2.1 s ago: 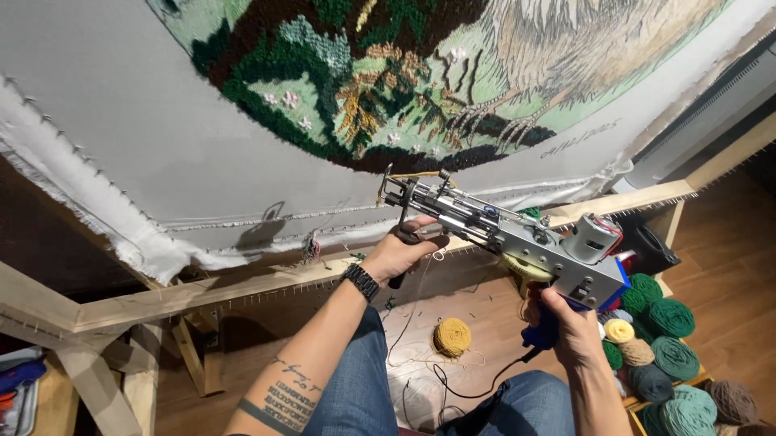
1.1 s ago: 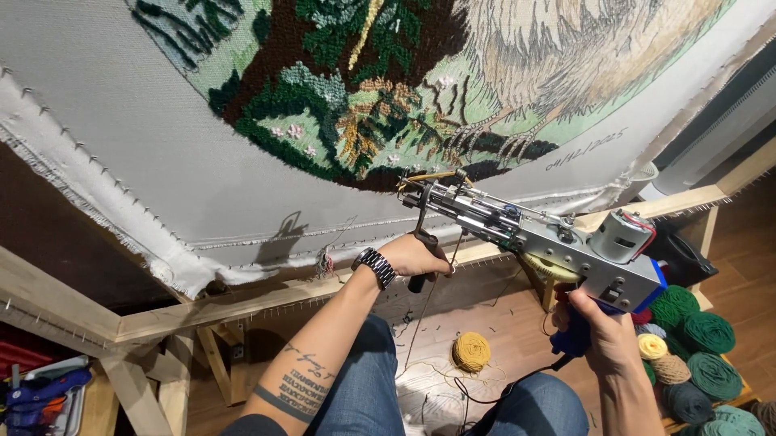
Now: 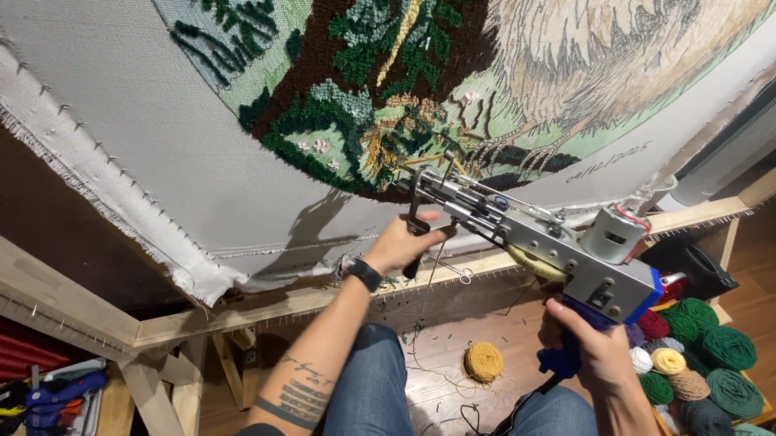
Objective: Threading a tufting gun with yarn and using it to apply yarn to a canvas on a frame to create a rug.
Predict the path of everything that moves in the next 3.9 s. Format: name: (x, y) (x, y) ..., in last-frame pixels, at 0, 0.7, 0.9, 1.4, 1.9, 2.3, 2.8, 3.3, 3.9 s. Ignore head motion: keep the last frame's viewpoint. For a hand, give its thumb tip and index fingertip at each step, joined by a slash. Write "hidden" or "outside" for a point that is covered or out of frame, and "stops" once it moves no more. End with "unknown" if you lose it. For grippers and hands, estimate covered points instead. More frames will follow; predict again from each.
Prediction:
silver and blue tufting gun: (546, 246) (520, 251) (508, 234) (496, 228) (492, 225) (479, 214) (466, 215) (472, 202) (465, 204)
left hand: (446, 229)/(439, 221) (380, 115)/(348, 138) (378, 116)/(348, 136) (379, 116)/(348, 136) (376, 116)/(350, 139) (390, 190)/(393, 199) (384, 198)/(384, 208) (371, 184)/(353, 180) (371, 182)/(352, 178)
right hand: (549, 303)/(557, 309) (519, 307)/(530, 297) (506, 291)/(515, 287) (494, 280)/(501, 280) (487, 276)/(492, 278) (481, 282)/(513, 268) (474, 277)/(486, 252) (461, 257)/(464, 262) (460, 258)/(462, 259)

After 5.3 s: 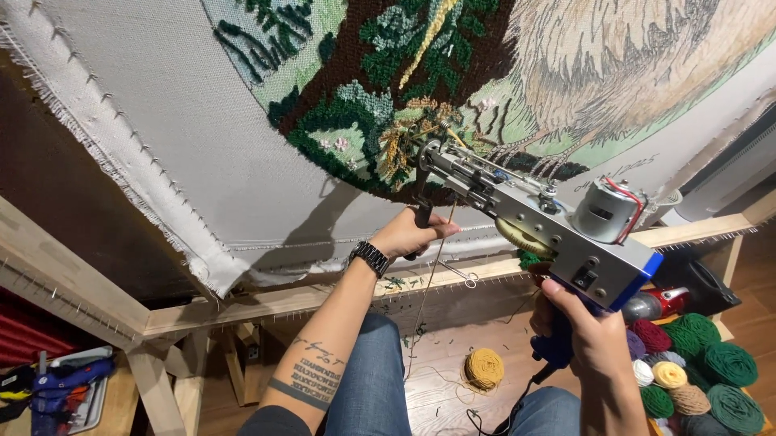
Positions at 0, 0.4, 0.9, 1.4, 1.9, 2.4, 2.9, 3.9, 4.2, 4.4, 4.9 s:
silver and blue tufting gun: (540, 225) (524, 219) (492, 199) (493, 198) (499, 191) (532, 214) (551, 221) (489, 192) (494, 192) (502, 191) (532, 205)
left hand: (458, 228)/(457, 233) (450, 223)/(449, 226) (437, 197)/(433, 186) (428, 190)/(423, 182) (432, 182)/(429, 171) (450, 199)/(459, 199) (455, 220)/(463, 229) (433, 189)/(430, 184) (434, 186)/(432, 179) (437, 183)/(434, 173) (455, 196)/(458, 198)
right hand: (547, 282)/(554, 302) (530, 269)/(537, 288) (485, 245)/(494, 268) (485, 242)/(489, 258) (492, 236)/(499, 250) (533, 265)/(544, 281) (553, 277)/(548, 280) (479, 243)/(487, 267) (484, 238)/(490, 255) (489, 239)/(493, 252) (527, 261)/(535, 274)

